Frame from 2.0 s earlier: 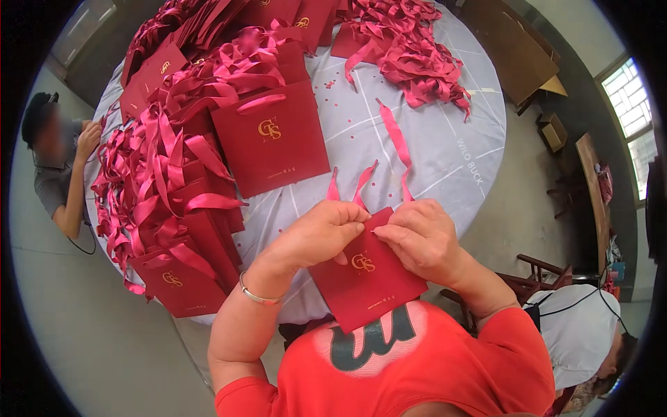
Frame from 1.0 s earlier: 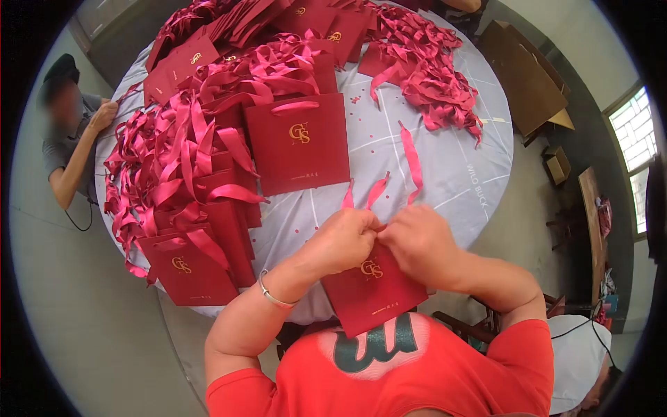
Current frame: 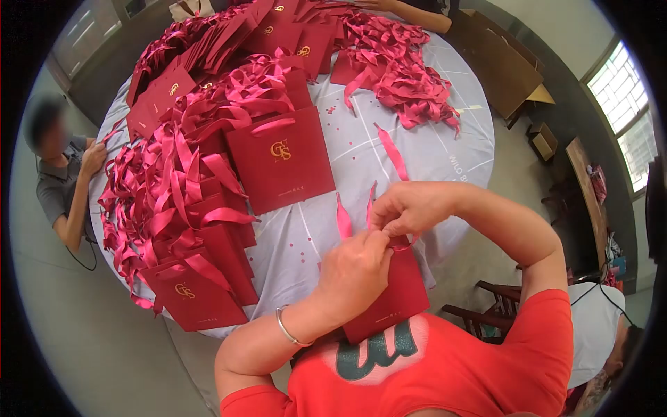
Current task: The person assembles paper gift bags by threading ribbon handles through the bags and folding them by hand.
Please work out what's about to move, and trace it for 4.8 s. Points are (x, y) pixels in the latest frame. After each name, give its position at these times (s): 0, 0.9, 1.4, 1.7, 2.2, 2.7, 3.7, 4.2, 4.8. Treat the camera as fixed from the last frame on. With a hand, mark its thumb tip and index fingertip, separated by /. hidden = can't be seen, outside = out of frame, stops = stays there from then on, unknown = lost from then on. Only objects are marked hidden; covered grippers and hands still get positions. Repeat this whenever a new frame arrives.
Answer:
pink ribbon handle: (398, 167) (395, 218) (394, 221) (398, 215) (393, 204) (401, 223) (433, 250) (395, 259) (402, 254)
left hand: (388, 251)/(382, 243) (387, 258)/(381, 246) (385, 254)/(378, 243) (386, 257)/(379, 244) (385, 256)/(379, 245) (384, 255)/(382, 245) (384, 249)/(387, 241) (375, 247)/(378, 242) (364, 245)/(375, 232)
right hand: (384, 234)/(380, 235) (370, 189)/(371, 180) (362, 182)/(363, 177) (357, 175)/(361, 171) (403, 251)/(404, 239) (402, 274)/(406, 268) (471, 249)/(473, 245) (380, 253)/(363, 210) (404, 245)/(401, 239)

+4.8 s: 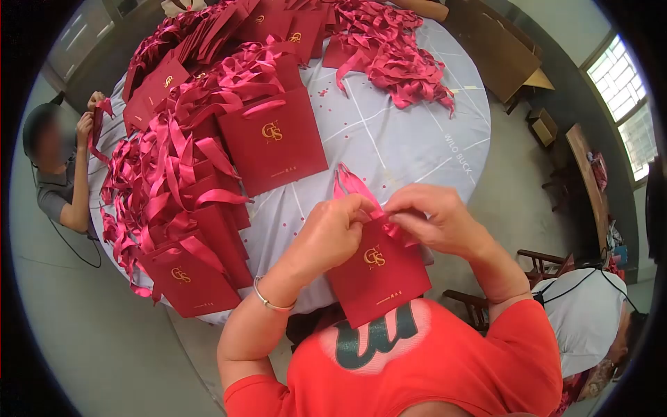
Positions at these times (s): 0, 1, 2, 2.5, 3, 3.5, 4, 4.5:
red paper gift bag: (377, 269) (388, 262) (385, 266) (388, 267) (393, 268) (395, 270) (401, 272) (392, 265)
pink ribbon handle: (394, 229) (416, 232) (391, 227) (396, 229) (400, 230) (405, 251) (391, 253) (385, 230)
left hand: (357, 222)/(368, 209) (349, 232)/(360, 225) (357, 229)/(366, 227) (353, 231)/(363, 228) (358, 237)/(357, 226) (367, 239)/(362, 230) (371, 245)/(365, 236) (363, 236)/(356, 229)
right hand: (396, 220)/(392, 213) (406, 214)/(403, 208) (377, 236)/(377, 231) (365, 232)/(366, 224) (368, 214)/(363, 214) (373, 231)/(362, 227) (363, 189)/(359, 180) (389, 159)/(395, 150)

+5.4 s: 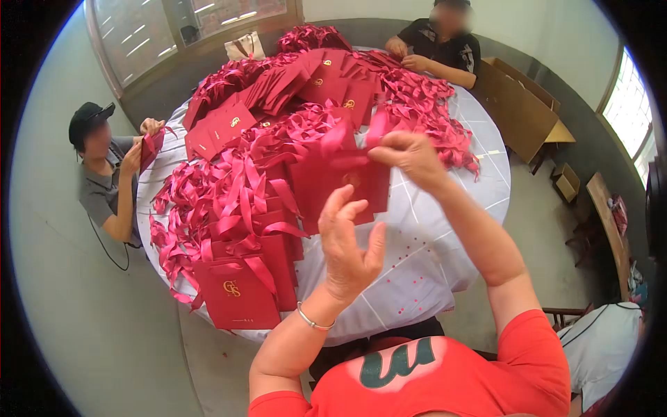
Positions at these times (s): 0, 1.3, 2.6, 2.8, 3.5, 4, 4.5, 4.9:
red paper gift bag: (344, 186) (330, 201) stops
pink ribbon handle: (349, 161) (324, 178) stops
small stack of flat red bags: hidden (393, 123) (414, 146) (424, 202) (427, 213) stops
red paper gift bag: hidden hidden hidden (393, 116) (385, 120) (444, 166) (424, 241) (424, 241)
left hand: (379, 224)/(361, 203) (395, 245)/(393, 236) (389, 239)/(381, 222) (391, 235)/(375, 211) (398, 259)/(390, 226) (391, 247)/(389, 222) (400, 246)/(399, 223) (403, 253)/(403, 243)
right hand: (375, 153)/(375, 151) (409, 144)/(410, 138) (426, 134)/(422, 131) (420, 181)/(411, 173) (370, 116)/(379, 104) (430, 134)/(422, 139) (413, 213)/(414, 209) (388, 164)/(388, 161)

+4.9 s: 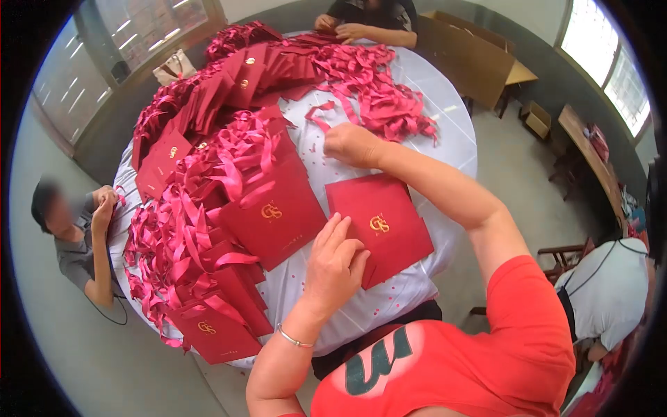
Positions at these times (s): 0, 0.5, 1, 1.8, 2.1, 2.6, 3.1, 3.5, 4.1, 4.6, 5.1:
red paper gift bag: (382, 231) (382, 231) (382, 233) (386, 267) (405, 285) (407, 291) (406, 292) (405, 293) (404, 294) (404, 297) (401, 303)
pink ribbon handle: (349, 115) (403, 171) (411, 176) (421, 182) (428, 195) (425, 197) (419, 198) (417, 199) (416, 199) (430, 203) (449, 198)
left hand: (362, 253)/(358, 243) (373, 253)/(365, 231) (389, 231)/(382, 211) (386, 229)/(382, 228) (401, 253)/(405, 249) (398, 263)/(410, 257) (396, 266)/(405, 259) stops
right hand: (329, 155)/(328, 150) (410, 213)/(412, 207) (406, 224)/(410, 215) (416, 241)/(422, 234) (428, 252)/(433, 243) (429, 260)/(433, 254) (425, 260)/(429, 254) (425, 261)/(424, 253) (419, 260)/(420, 253) (417, 264)/(417, 260) (409, 270)/(414, 261)

